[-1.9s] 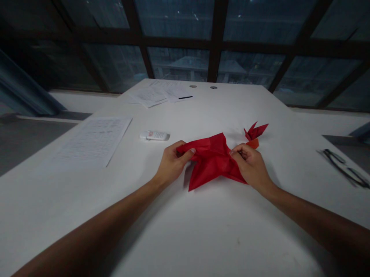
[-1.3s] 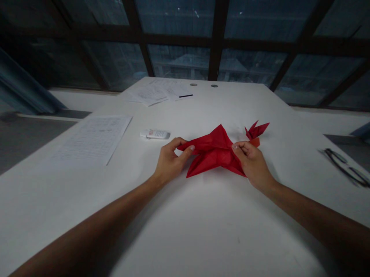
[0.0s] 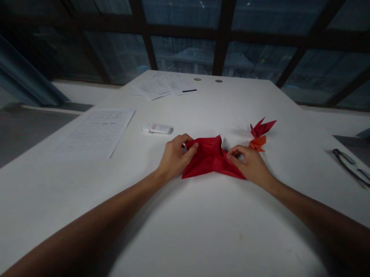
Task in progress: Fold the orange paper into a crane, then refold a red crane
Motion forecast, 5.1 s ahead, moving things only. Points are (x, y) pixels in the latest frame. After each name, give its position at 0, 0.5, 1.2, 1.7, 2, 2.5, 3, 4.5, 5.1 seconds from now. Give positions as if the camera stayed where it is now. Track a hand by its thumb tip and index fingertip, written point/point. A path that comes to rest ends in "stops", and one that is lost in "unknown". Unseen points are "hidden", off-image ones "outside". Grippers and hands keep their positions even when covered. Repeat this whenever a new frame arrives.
red origami paper sheet: (210, 158) (207, 157) (215, 147) (216, 144) (214, 146) (209, 159) (214, 153) (212, 133) (211, 142)
left hand: (196, 145)/(194, 148) (193, 136)/(193, 139) (193, 137)/(190, 142) (190, 135)/(188, 141) (186, 132)/(185, 137) (190, 133)/(192, 139) (200, 149)/(188, 127) (188, 139)/(191, 139) (191, 144)/(182, 121)
right hand: (228, 156)/(227, 157) (229, 153)/(229, 153) (235, 148)/(238, 148) (240, 142)/(244, 144) (240, 143)/(244, 144) (226, 155)/(225, 152) (233, 147)/(238, 138) (233, 151)/(233, 148) (231, 148)/(234, 144)

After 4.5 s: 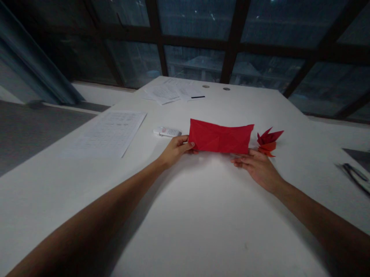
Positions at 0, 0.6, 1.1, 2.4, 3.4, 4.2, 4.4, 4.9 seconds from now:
red origami paper sheet: (220, 139) (218, 148) (219, 153) (217, 163) (217, 160) stops
left hand: (197, 144)/(199, 144) (198, 149)/(191, 126) (217, 175)/(218, 158) (200, 153)/(205, 151) (221, 179)/(219, 169) (216, 168)/(221, 158) (215, 170)/(224, 162) (215, 166)/(217, 156)
right hand: (240, 158)/(240, 156) (238, 155)/(241, 151) (239, 158)/(245, 139) (231, 172)/(232, 175) (242, 168)/(232, 165) (235, 162)/(239, 156) (233, 167)/(233, 167) (229, 176)/(221, 170)

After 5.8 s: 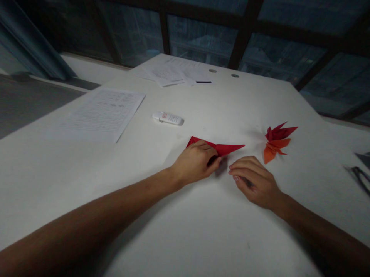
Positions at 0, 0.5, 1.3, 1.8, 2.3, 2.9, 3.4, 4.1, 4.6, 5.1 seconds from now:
red origami paper sheet: (217, 150) (225, 143) (227, 149) (223, 148) (225, 149) (225, 148) (229, 147) (235, 151) (227, 140) (223, 132)
left hand: (220, 160)/(218, 161) (211, 137)/(218, 135) (214, 148)/(213, 145) (213, 148)/(214, 143) (217, 152)/(217, 145) (216, 153)/(221, 150) (224, 163)/(226, 164) (224, 167)/(224, 160) (219, 154)/(216, 143) (214, 147)/(214, 138)
right hand: (237, 177)/(230, 176) (243, 165)/(242, 155) (239, 166)/(232, 160) (236, 174)/(228, 164) (240, 167)/(228, 161) (235, 170)/(226, 166) (240, 160)/(242, 147) (241, 160)/(242, 147) (238, 165)/(237, 159) (244, 157)/(242, 155)

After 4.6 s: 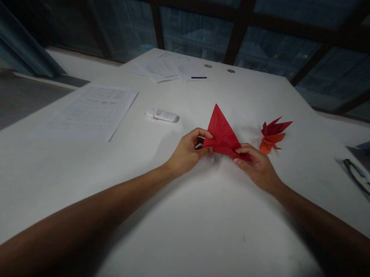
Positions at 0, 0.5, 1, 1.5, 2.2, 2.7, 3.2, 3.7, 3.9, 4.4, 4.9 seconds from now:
red origami paper sheet: (223, 136) (218, 128) (222, 134) (233, 151) (231, 151) (233, 150) (225, 159) (227, 162) (227, 164) (229, 161) (227, 158)
left hand: (215, 151)/(211, 140) (210, 143)/(209, 134) (216, 147)/(213, 140) (220, 159)/(219, 155) (214, 154)/(217, 147) (226, 163)/(223, 159) (225, 159)/(223, 160) (228, 163)/(221, 165) (228, 161)/(223, 165) (228, 170)/(226, 159) (228, 163)/(226, 148)
right hand: (234, 161)/(233, 155) (240, 153)/(237, 150) (239, 153)/(239, 156) (234, 159)/(230, 153) (236, 152)/(238, 159) (229, 164)/(226, 161) (230, 162)/(230, 153) (222, 167)/(227, 156) (226, 165)/(227, 156) (233, 158)/(228, 161) (226, 163)/(223, 158)

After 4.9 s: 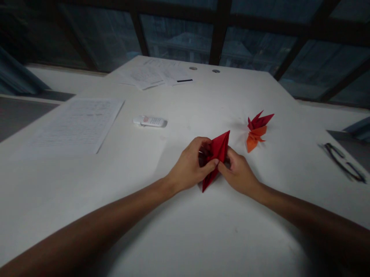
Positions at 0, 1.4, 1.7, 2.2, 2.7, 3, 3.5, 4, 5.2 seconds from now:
red origami paper sheet: (216, 156) (210, 157) (207, 159) (210, 156) (211, 157) (209, 157) (209, 155) (210, 153) (211, 162)
left hand: (216, 161)/(213, 147) (199, 153)/(203, 141) (193, 154)/(199, 144) (191, 155)/(202, 152) (203, 159)/(206, 157) (205, 161)/(210, 154) (196, 159)/(210, 155) (212, 168)/(209, 155) (211, 172)/(215, 151)
right hand: (215, 161)/(213, 157) (222, 152)/(225, 154) (222, 154)/(226, 156) (228, 157)/(217, 150) (223, 158)/(214, 152) (215, 166)/(210, 159) (233, 157)/(218, 150) (223, 152)/(217, 151) (219, 159)/(219, 153)

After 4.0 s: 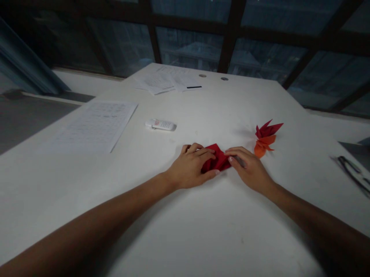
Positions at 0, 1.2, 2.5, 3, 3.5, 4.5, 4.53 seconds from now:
red origami paper sheet: (217, 158) (217, 167) (214, 169) (214, 169) (214, 174) (213, 178) (213, 178)
left hand: (219, 174)/(216, 161) (218, 177)/(223, 156) (212, 166)/(216, 162) (210, 166)/(214, 149) (208, 166)/(215, 144) (212, 165)/(217, 161) (211, 166)/(217, 161)
right hand: (230, 158)/(224, 156) (226, 165)/(226, 159) (222, 178)/(221, 178) (220, 180)/(214, 175) (220, 182)/(213, 176) (223, 177)/(215, 175) (223, 177)/(215, 175)

